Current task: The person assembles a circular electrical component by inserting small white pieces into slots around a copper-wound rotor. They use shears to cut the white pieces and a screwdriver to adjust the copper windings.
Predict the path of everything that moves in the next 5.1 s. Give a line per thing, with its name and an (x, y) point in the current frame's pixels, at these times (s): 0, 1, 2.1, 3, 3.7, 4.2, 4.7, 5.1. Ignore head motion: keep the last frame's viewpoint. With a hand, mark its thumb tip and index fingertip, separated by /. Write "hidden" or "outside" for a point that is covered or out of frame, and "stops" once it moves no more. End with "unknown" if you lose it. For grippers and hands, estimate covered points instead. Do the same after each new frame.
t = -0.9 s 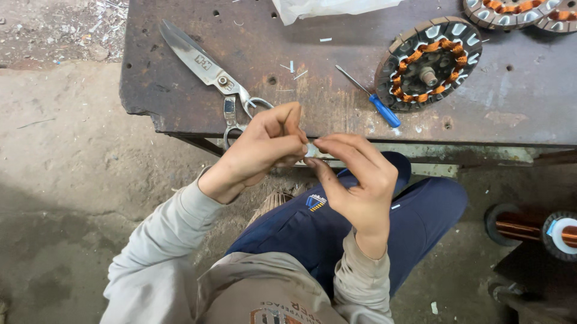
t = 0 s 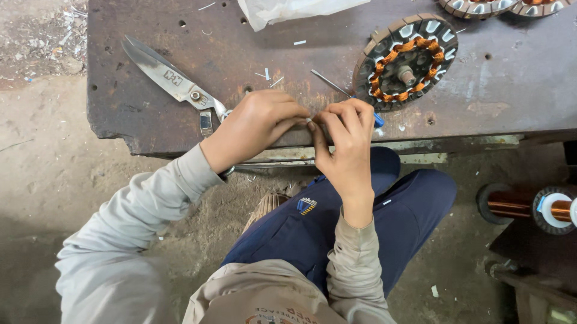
copper-wound rotor with shaft: (406, 63) (406, 63) (406, 63) (413, 65) (415, 55) (415, 59) (412, 70) (418, 84)
small white insulation piece: (308, 120) hidden hidden (394, 52) (405, 37) (398, 41) (404, 53) (417, 83)
left hand: (298, 125)/(304, 114) (305, 128)/(312, 115) (299, 126)/(308, 117) (375, 80)/(375, 38) (401, 53)/(387, 35) (391, 54)/(387, 34) (398, 71)/(395, 39) (406, 97)/(416, 68)
right hand: (315, 127)/(319, 119) (318, 126)/(321, 118) (319, 128)/(323, 119) (393, 57)/(402, 48) (408, 41)/(421, 3) (407, 43)/(419, 12) (419, 56)/(433, 31) (412, 95)/(444, 62)

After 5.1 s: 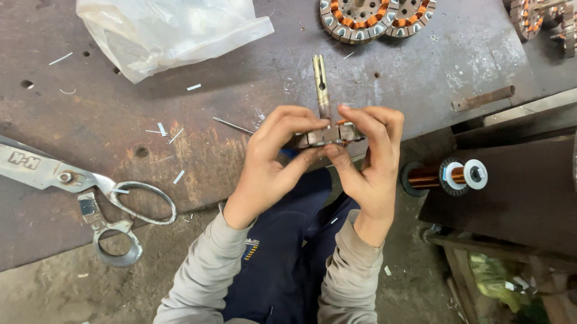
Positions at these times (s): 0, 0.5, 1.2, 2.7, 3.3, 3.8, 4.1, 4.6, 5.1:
copper-wound rotor with shaft: (326, 134) (339, 154) (320, 113) (308, 120) (315, 119) (327, 131) stops
large metal shears: (66, 177) (66, 177) (66, 177) (66, 177) (66, 177) (119, 209) (118, 191) (122, 201) (122, 195)
white plastic bag: (171, 31) (171, 31) (171, 31) (171, 31) (171, 31) (212, 24) outside outside outside
small white insulation piece: (325, 138) (349, 175) hidden hidden hidden hidden hidden hidden hidden
left hand: (319, 151)/(321, 124) (324, 188)/(340, 165) (304, 141)/(299, 108) (264, 106)/(276, 94) (235, 115)/(247, 110) (156, 104)/(173, 92) (145, 31)/(162, 18) (182, 40)/(174, 17) (168, 39)/(170, 18)
right hand: (323, 148)/(345, 114) (340, 176)/(363, 157) (307, 130)/(322, 127) (294, 121)/(338, 79) (328, 121)/(358, 81) (180, 275)/(182, 252) (155, 279)/(138, 263) (146, 281)/(136, 246) (160, 236)/(154, 227)

